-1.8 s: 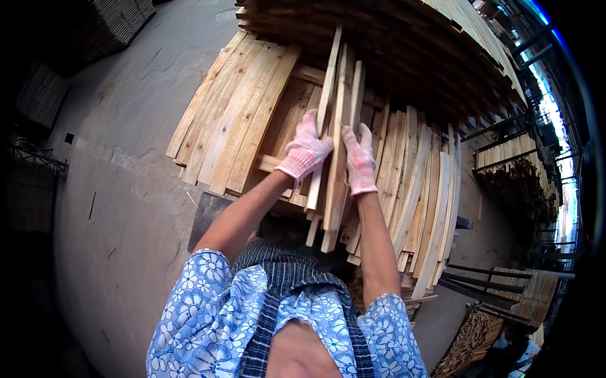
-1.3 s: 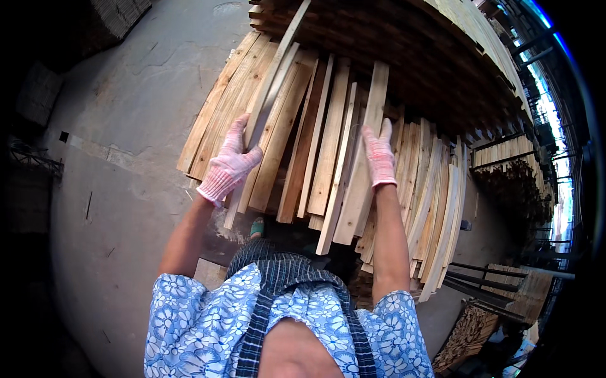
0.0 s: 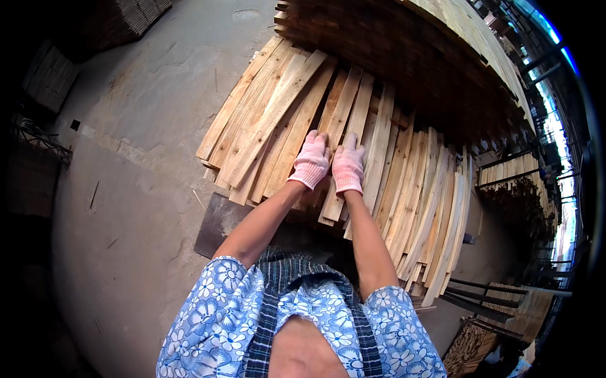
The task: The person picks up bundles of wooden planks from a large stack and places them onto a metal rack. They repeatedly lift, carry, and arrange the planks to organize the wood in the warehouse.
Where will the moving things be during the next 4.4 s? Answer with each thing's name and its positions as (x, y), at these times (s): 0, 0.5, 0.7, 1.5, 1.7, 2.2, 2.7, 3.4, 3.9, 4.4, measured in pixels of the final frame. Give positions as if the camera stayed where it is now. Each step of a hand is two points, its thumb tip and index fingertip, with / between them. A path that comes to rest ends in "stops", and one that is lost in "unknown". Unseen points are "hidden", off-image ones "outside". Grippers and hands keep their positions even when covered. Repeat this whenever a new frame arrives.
bundle of pale wooden planks: (331, 144) (331, 139) (320, 144) (322, 142) (343, 157) (327, 145) stops
pale knotty wooden plank: hidden hidden hidden (403, 194) (403, 194) (402, 188) (370, 166) stops
pair of wooden spacer slats: hidden hidden hidden hidden hidden hidden hidden hidden (412, 211) (400, 205)
left hand: (325, 150)/(323, 134) (325, 144)/(329, 124) (278, 136)/(277, 115) (317, 169)/(315, 133) (361, 182)/(354, 155) (354, 172)/(349, 148) (217, 105)/(202, 98) (235, 116)/(226, 98) (410, 218)/(401, 190) (407, 205)/(390, 188)
right hand: (338, 147)/(352, 134) (361, 143)/(373, 129) (374, 153)/(385, 146) (390, 169)/(412, 164) (386, 207)/(411, 195) (386, 199)/(406, 186) (357, 160)/(375, 146) (404, 191)/(422, 184) (420, 205)/(433, 200) (410, 200)/(427, 194)

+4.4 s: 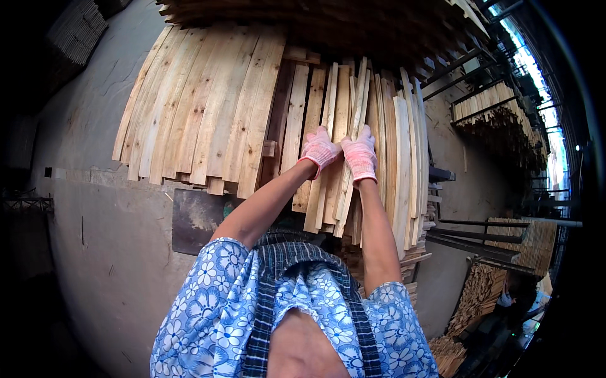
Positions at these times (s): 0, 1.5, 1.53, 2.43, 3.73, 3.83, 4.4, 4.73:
pair of wooden spacer slats: (333, 146) (200, 105) (196, 105) (147, 193) (165, 176) (159, 163) (175, 145) (180, 141)
left hand: (342, 144)/(320, 132) (207, 119)/(203, 91) (205, 120)/(200, 93) (142, 185)/(146, 182) (196, 177)/(196, 170) (191, 166)/(189, 160) (176, 157)/(174, 137) (149, 99)/(151, 85)
right hand: (345, 138)/(367, 128) (287, 89)/(300, 74) (286, 89)/(300, 74) (275, 90)/(291, 72) (239, 212)/(225, 177) (239, 196)/(224, 164) (254, 164)/(236, 148) (258, 152)/(250, 129)

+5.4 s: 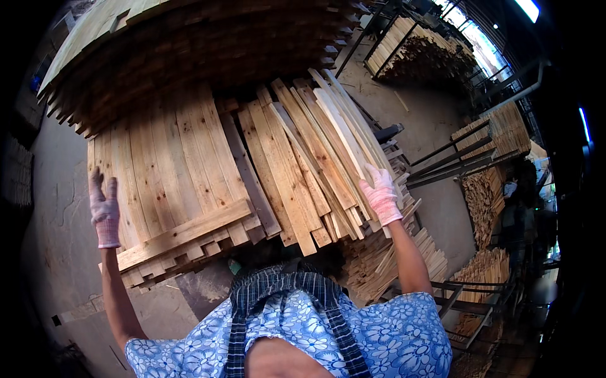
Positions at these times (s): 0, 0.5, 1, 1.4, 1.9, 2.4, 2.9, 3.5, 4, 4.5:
pair of wooden spacer slats: hidden hidden hidden hidden hidden hidden hidden (284, 161) (287, 164) (187, 149)
bundle of pale wooden planks: (352, 151) (345, 148) (349, 153) (345, 151) (345, 147) (334, 151) (309, 165) (326, 161) (308, 158) (308, 158)
left hand: (112, 181)/(99, 170) (327, 184)/(318, 164) (356, 162)/(325, 141) (357, 174)/(328, 144) (349, 177)/(324, 148) (321, 157)/(303, 156) (301, 163)/(270, 159) (311, 186)/(275, 163) (310, 187)/(283, 159) (220, 201)/(199, 177)
right hand: (358, 183)/(364, 165) (362, 137)/(365, 136) (362, 147)/(357, 141) (361, 148)/(355, 141) (358, 143)/(351, 137) (343, 133)/(347, 127) (309, 146)/(317, 124) (341, 135)/(344, 116) (308, 138)/(310, 123) (187, 159)/(172, 138)

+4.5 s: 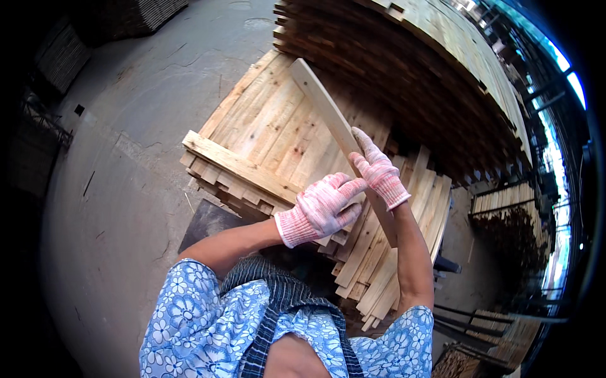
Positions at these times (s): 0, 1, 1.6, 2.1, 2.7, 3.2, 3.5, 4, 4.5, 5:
pair of wooden spacer slats: (348, 146) (325, 99) (317, 88) stops
bundle of pale wooden planks: (393, 241) (393, 241) (393, 241) (408, 243) (416, 253) (412, 243) (374, 197) (303, 144) (304, 159) (303, 172)
left hand: (356, 210)/(362, 181) (296, 87)/(307, 79) (326, 144)/(346, 127) (401, 256)/(382, 222) (408, 256)/(392, 223) (414, 260)/(400, 215) (380, 205)/(352, 159) (288, 133)/(285, 112) (252, 130)/(254, 101) (271, 115)/(269, 92)
right hand: (352, 156)/(354, 131) (342, 114)/(333, 95) (416, 201)/(431, 193) (410, 238)/(430, 233) (439, 243)/(428, 236) (433, 245)/(421, 237) (407, 186)/(386, 178) (315, 128)/(352, 116) (336, 140)/(363, 122) (363, 172)/(375, 153)

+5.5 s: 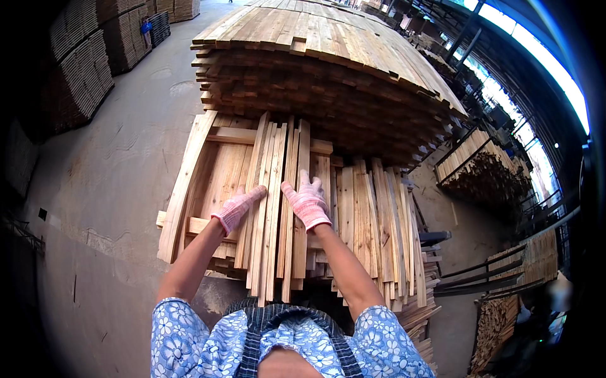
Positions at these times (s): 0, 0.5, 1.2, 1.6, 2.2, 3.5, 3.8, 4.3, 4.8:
bundle of pale wooden planks: (270, 203) (271, 200) (271, 206) (254, 212) (255, 210) (256, 210) (248, 204) (231, 197) (210, 195)
left hand: (264, 192)/(239, 189) (244, 189)/(225, 163) (264, 180)/(246, 178) (263, 179)/(248, 161) (262, 189)/(247, 164) (264, 203)/(265, 180) (261, 203)/(253, 178) (185, 179)/(173, 171) (191, 175)/(180, 176)
right hand: (283, 183)/(307, 172) (266, 193)/(292, 174) (269, 192)/(284, 167) (263, 184)/(277, 163) (268, 183)/(295, 165) (308, 183)/(326, 155) (289, 176)/(306, 149) (244, 172)/(256, 155) (220, 172)/(238, 155)

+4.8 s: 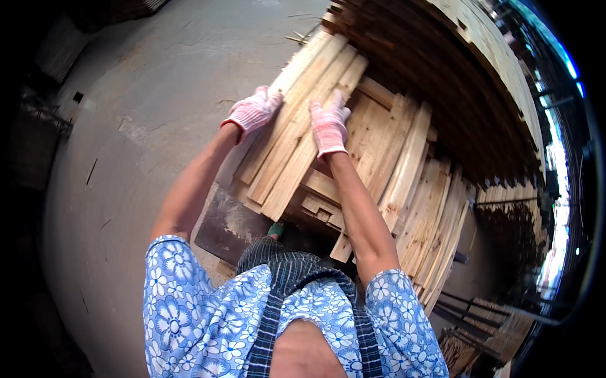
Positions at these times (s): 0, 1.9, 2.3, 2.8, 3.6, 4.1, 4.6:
bundle of pale wooden planks: (298, 128) (309, 114) stops
bundle of pale wooden planks: (436, 236) (438, 240) (439, 239) (444, 241) (437, 231) (459, 245) (437, 238)
left hand: (277, 95)/(258, 90) (426, 239)/(419, 208) (435, 249)/(433, 221) (434, 245)/(431, 211) (445, 225)/(423, 197) (456, 242)/(445, 208) (444, 241)/(433, 204)
right hand: (312, 103)/(336, 92) (437, 254)/(441, 259) (446, 237)/(443, 238) (458, 233)/(448, 223) (456, 214)/(441, 203) (475, 231)/(461, 217) (456, 227)/(443, 215)

